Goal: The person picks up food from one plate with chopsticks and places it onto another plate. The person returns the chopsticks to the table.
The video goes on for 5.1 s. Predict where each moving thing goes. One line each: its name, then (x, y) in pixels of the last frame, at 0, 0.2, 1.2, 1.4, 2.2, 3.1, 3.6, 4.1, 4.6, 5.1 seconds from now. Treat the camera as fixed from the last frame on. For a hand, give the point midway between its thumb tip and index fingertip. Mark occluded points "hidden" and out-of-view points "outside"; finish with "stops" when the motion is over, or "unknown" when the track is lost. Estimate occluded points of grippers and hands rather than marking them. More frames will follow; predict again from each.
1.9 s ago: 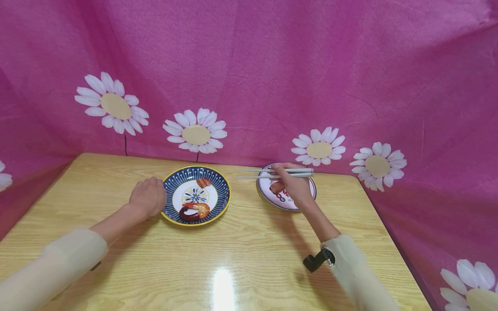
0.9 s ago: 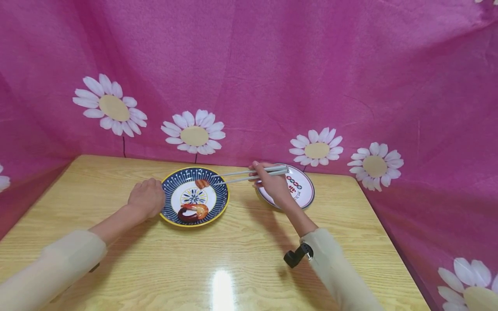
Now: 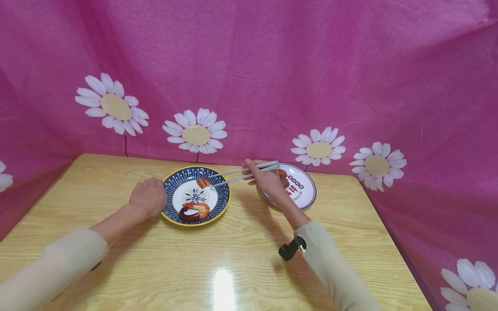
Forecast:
pair of silver chopsticks: (244, 174) (241, 173) (235, 170) (235, 169) (234, 169) (236, 171) (242, 167) (257, 167) (270, 165) (280, 166)
striped pork belly piece: (204, 183) (204, 183) (204, 183) (204, 183) (202, 183) (203, 186) (205, 180) (218, 175) (231, 172) (241, 172)
right hand: (247, 163) (246, 162) (238, 161) (238, 160) (236, 160) (240, 160) (246, 157) (261, 156) (275, 155) (284, 156)

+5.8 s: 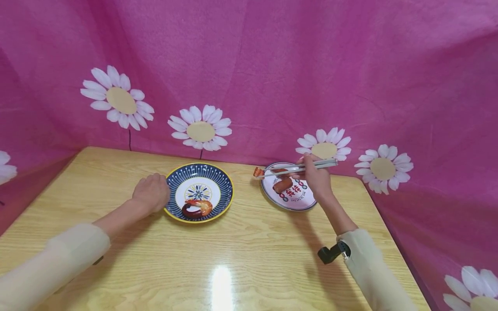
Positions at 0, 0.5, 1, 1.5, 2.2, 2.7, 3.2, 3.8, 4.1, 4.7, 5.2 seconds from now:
pair of silver chopsticks: (299, 168) (305, 170) (308, 171) (309, 172) (308, 172) (309, 174) (311, 172) (297, 172) (291, 172) (276, 175) (266, 177)
striped pork belly piece: (259, 173) (266, 174) (270, 175) (272, 177) stops
right hand: (302, 158) (308, 159) (312, 161) (312, 162) (311, 162) (312, 163) (314, 162) (300, 160) (296, 159) (281, 162) (271, 163)

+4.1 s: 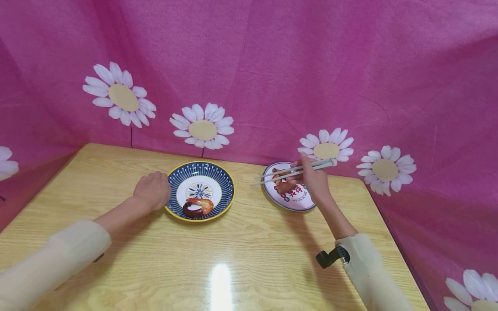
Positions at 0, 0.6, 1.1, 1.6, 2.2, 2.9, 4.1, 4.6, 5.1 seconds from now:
pair of silver chopsticks: (293, 172) (278, 175) (268, 176) (258, 178) (247, 180) (237, 182) (232, 179) (235, 179) (242, 176)
right hand: (298, 159) (283, 162) (273, 163) (261, 164) (250, 168) (240, 169) (236, 167) (239, 166) (246, 163)

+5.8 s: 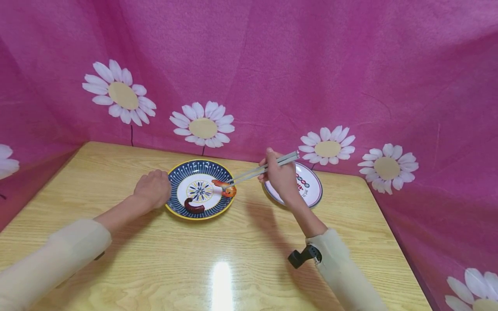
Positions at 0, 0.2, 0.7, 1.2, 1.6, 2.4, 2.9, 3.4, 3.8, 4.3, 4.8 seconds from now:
pair of silver chopsticks: (261, 170) (267, 169) (277, 171) (289, 170) (301, 172) (314, 174) (321, 177) (329, 179) (333, 178) stops
orange shrimp: (226, 188) (231, 188) (241, 186) (252, 186) (263, 188) (277, 190) (285, 194) (294, 196) (299, 195) stops
right hand: (266, 157) (271, 157) (281, 157) (294, 158) (304, 160) (317, 162) (323, 165) (331, 167) (335, 167) stops

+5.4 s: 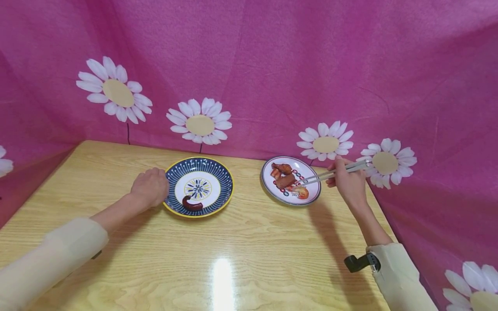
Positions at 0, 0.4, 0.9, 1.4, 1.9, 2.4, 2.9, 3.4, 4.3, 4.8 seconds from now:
pair of silver chopsticks: (332, 174) (324, 172) (310, 174) (295, 175) (281, 176) (261, 178) (251, 181) (243, 184) (232, 184) (228, 185)
right hand: (332, 162) (324, 160) (309, 163) (294, 164) (282, 165) (263, 167) (252, 170) (244, 171) (234, 173) (229, 175)

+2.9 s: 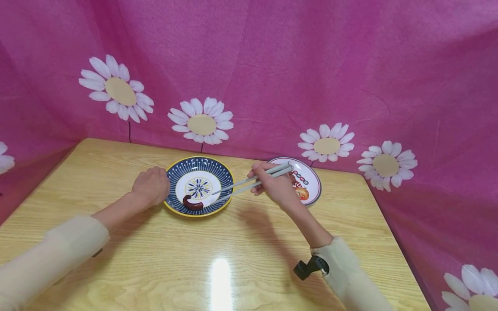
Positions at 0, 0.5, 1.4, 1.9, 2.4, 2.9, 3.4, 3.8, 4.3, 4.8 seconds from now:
pair of silver chopsticks: (252, 181) (244, 184) (233, 184) (229, 185) (228, 184) (234, 183) (247, 180) (254, 177) (269, 173) (287, 171)
dark red octopus tentacle: (190, 206) (190, 206) (190, 206) (190, 205) (191, 205) (196, 204) (207, 199) (213, 194) (225, 186) (241, 182)
right hand: (253, 170) (245, 172) (235, 173) (230, 175) (232, 170) (238, 169) (251, 166) (258, 163) (273, 159) (290, 158)

